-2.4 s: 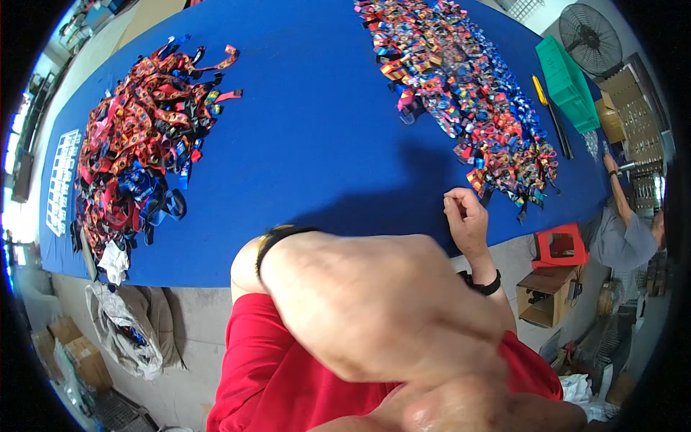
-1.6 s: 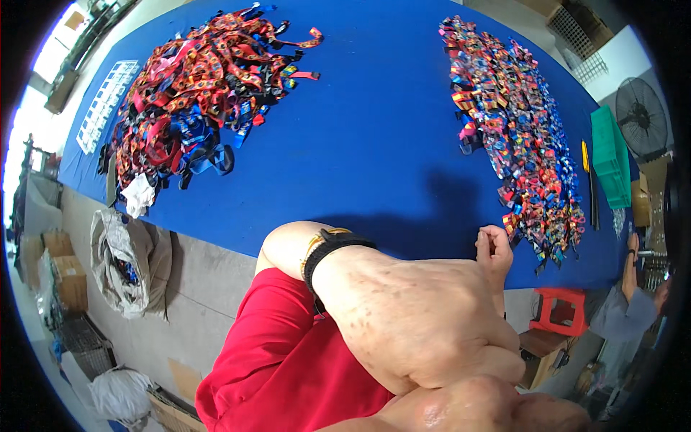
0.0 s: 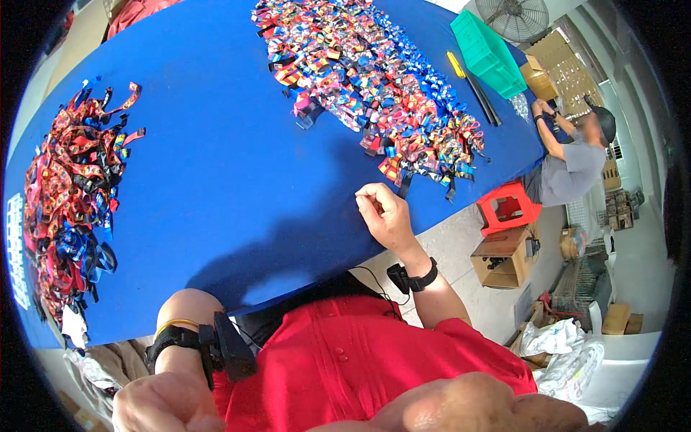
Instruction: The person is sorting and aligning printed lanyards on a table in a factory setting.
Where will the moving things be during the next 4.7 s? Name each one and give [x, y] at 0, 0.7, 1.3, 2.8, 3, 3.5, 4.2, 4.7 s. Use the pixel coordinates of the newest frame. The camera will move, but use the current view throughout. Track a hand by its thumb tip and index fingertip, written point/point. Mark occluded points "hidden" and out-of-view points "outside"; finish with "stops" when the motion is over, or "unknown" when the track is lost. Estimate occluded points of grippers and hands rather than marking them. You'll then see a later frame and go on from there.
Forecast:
tangled bunch of printed lanyards: [92, 157] [92, 157] [95, 174] [161, 205] [166, 200] [175, 201] [173, 196] [173, 194]
black-backed Batman lanyard: hidden hidden hidden hidden hidden hidden [209, 261] [222, 255]
left hand: outside [85, 260]/[43, 228] [105, 191]/[78, 171] [216, 240]/[210, 212] [220, 237]/[214, 202] [174, 228]/[176, 220] [178, 213]/[170, 197] [165, 217]/[158, 218]
right hand: [360, 198]/[360, 196] [362, 196]/[363, 193] [361, 193]/[361, 190] [352, 205]/[351, 198] [292, 219]/[288, 206] [206, 203]/[207, 180] [204, 214]/[200, 209] [209, 212]/[211, 205]

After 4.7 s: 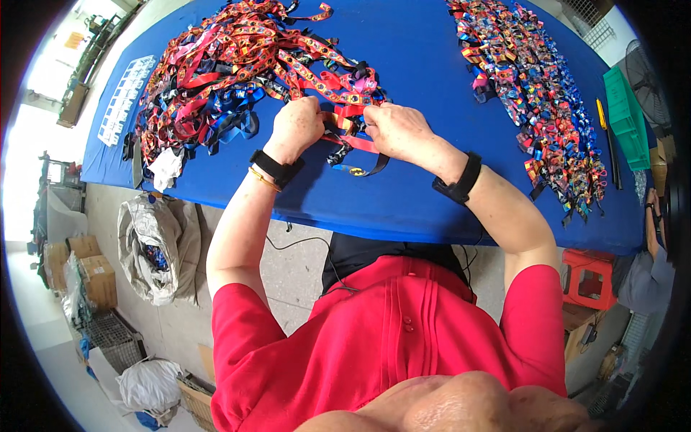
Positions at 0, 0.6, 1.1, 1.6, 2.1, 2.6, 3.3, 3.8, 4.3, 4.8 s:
tangled bunch of printed lanyards: [340, 103] [336, 103] [336, 103] [331, 103] [319, 100] [355, 103] [361, 101] [359, 100] [358, 103] [353, 106]
red printed lanyard: hidden hidden hidden hidden hidden [373, 104] [403, 119] [394, 117] stops
pink and purple lanyard: [365, 84] [365, 84] [365, 84] [375, 81] [383, 78] [378, 80] [381, 81] [388, 93] [380, 96] [372, 84]
black-backed Batman lanyard: [365, 170] [374, 171] [374, 171] [377, 169] [363, 151] stops
left hand: [323, 118]/[314, 117] [336, 121]/[330, 116] [334, 126]/[333, 119] [325, 126]/[319, 125] [283, 122]/[275, 109] [364, 121]/[362, 115] [372, 100]/[372, 93] [377, 92]/[381, 81] [364, 93]/[362, 94] [370, 94]/[366, 102]
right hand: [370, 129]/[375, 125] [362, 116]/[358, 109] [360, 109]/[348, 96] [366, 113]/[363, 109] [381, 108]/[375, 102] [403, 116]/[394, 77] [395, 84]/[384, 69] [400, 88]/[391, 78] [397, 93]/[398, 84] [383, 98]/[394, 95]

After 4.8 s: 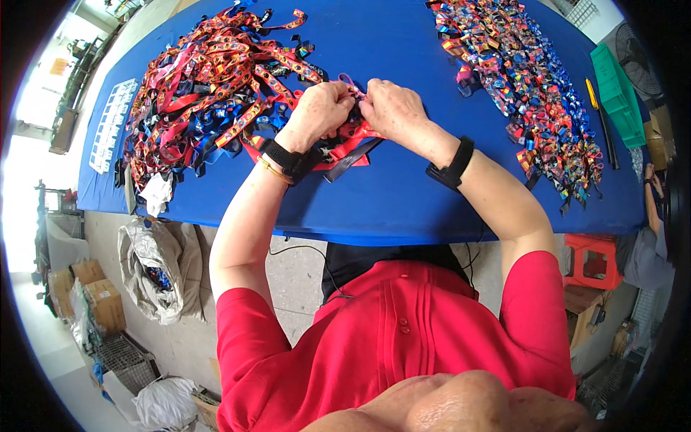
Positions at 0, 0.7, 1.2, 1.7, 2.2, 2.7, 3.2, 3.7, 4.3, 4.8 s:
tangled bunch of printed lanyards: [335, 113] [275, 114] [295, 112] [284, 115] [310, 125] [337, 147] [347, 145] [347, 137] [347, 142] [311, 146]
red printed lanyard: [358, 135] [358, 135] [358, 135] [358, 135] [364, 131] [388, 169] [393, 154] stops
pink and purple lanyard: [351, 89] [348, 97] [401, 94] [360, 88] [338, 90] [332, 101] [353, 111] stops
blue lanyard with white print: hidden [317, 110] [317, 110] [323, 109] [345, 110] [336, 184] stops
blue, green and yellow cartoon lanyard: hidden hidden hidden hidden hidden hidden [336, 78] [340, 80] [354, 86] [338, 93]
black-backed Batman lanyard: [352, 159] [402, 109] [396, 107] [388, 105] hidden hidden hidden hidden hidden [319, 132]
left hand: [350, 100]/[346, 108] [255, 110]/[250, 111] [310, 116]/[304, 102] [284, 128]/[278, 121] [327, 137]/[324, 121] [316, 93]/[314, 79] [342, 153]/[344, 147] [341, 97]/[328, 95] [329, 132]/[334, 119] [266, 159]/[270, 135]
right hand: [364, 102]/[375, 98] [421, 100]/[422, 86] [343, 106]/[340, 101] [403, 89]/[402, 85] [375, 103]/[360, 91] [356, 129]/[336, 123] [368, 117]/[363, 116] [363, 83]/[361, 80] [377, 74]/[351, 65] [407, 83]/[388, 64]

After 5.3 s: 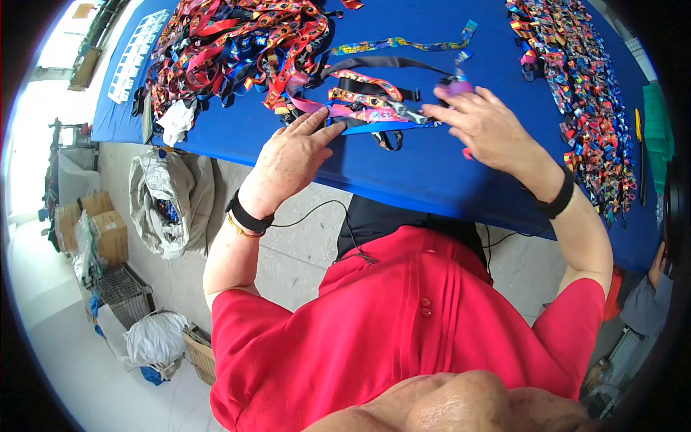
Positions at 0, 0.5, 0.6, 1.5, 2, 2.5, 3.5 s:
tangled bunch of printed lanyards: [351, 103] [347, 104] [350, 103] [350, 105] [354, 98] [356, 96] [342, 92]
red printed lanyard: [469, 149] [484, 112] [484, 112] [487, 108] stops
pink and purple lanyard: [362, 111] [352, 111] [349, 113] [406, 93] [433, 80] [451, 76] [451, 76]
blue lanyard with white print: [373, 126] [363, 125] [366, 129] [356, 139] [357, 162] stops
left hand: [324, 153]/[342, 122] [340, 161]/[351, 129] [346, 167]/[358, 135] [322, 152]/[311, 115] [347, 160]/[350, 142] [340, 133]/[344, 110] [336, 130]/[328, 120]
right hand: [453, 132]/[428, 109] [432, 132]/[404, 106] [409, 156]/[379, 132] [446, 135]/[435, 123] [390, 133]/[356, 122] [401, 121]/[372, 108] [363, 105]/[334, 88]

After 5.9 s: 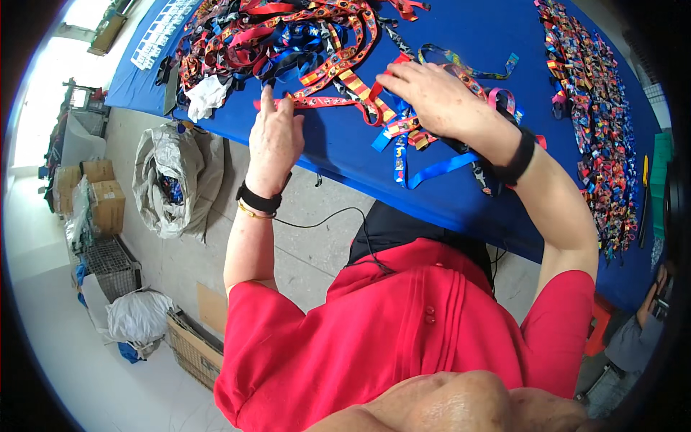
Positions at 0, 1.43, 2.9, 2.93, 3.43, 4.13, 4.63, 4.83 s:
tangled bunch of printed lanyards: [383, 108] [425, 121] [421, 112] [419, 111] [400, 104] [400, 104] [397, 99] [397, 98]
red printed lanyard: [538, 140] [538, 140] [538, 140] [538, 140] [546, 155] [531, 144] [537, 143] [521, 141]
pink and purple lanyard: [499, 99] [499, 99] [499, 99] [499, 99] [504, 132] [478, 139] [493, 136] [472, 131]
blue lanyard with white print: [416, 175] [459, 183] [458, 180] [462, 183] [422, 156] [439, 165] [399, 140] [404, 141]
left hand: [297, 117]/[290, 105] [397, 184]/[432, 161] [392, 161]/[401, 123] [413, 175]/[422, 134] [389, 142]/[376, 104] [415, 157]/[413, 117] [462, 200]/[477, 158] [468, 204]/[476, 163]
right hand: [421, 99]/[391, 81] [482, 188]/[461, 173] [495, 197]/[485, 170] [490, 190]/[483, 158] [496, 202]/[489, 166] [487, 191]/[481, 159] [509, 172]/[509, 143] [506, 177]/[503, 151]

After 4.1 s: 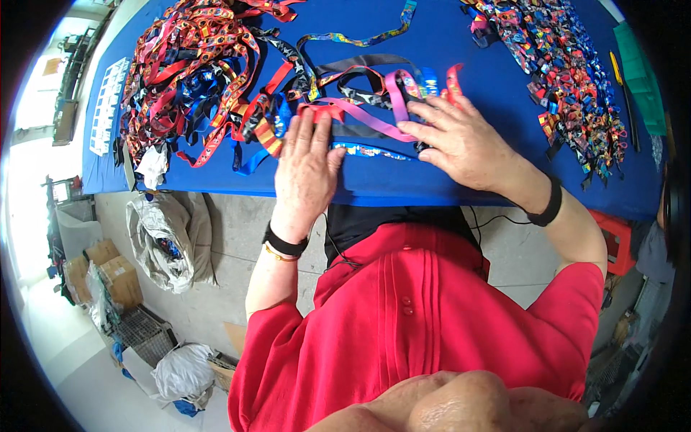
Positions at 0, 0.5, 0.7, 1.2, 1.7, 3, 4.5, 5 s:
tangled bunch of printed lanyards: [302, 108] [293, 107] [296, 104] [275, 114] [281, 111] [286, 99] [245, 110] [251, 97]
red printed lanyard: [453, 89] [463, 84] [443, 89] [459, 107] [450, 115] [413, 122] [400, 107] [406, 111]
pink and purple lanyard: [391, 108] [404, 99] [378, 104] [318, 105] [320, 101] [281, 109] [261, 83] [261, 83]
blue lanyard with white print: [362, 151] [311, 144] [319, 142] [365, 123] [305, 136] [294, 116] [273, 104] [270, 97]
black-backed Batman lanyard: [367, 60] [367, 60] [367, 60] [367, 60] [367, 60] [364, 68] [380, 82] [414, 84]
left hand: [342, 151]/[324, 114] [401, 176]/[398, 128] [411, 177]/[404, 133] [308, 141]/[276, 115] [373, 155]/[361, 114] [382, 146]/[354, 104] [274, 134]/[262, 108] [305, 131]/[293, 106]
right hand: [428, 156]/[407, 126] [446, 127]/[434, 97] [444, 134]/[429, 107] [466, 129]/[456, 90] [461, 138]/[457, 94] [480, 182]/[477, 149] [439, 81]/[445, 76] [489, 144]/[496, 108]

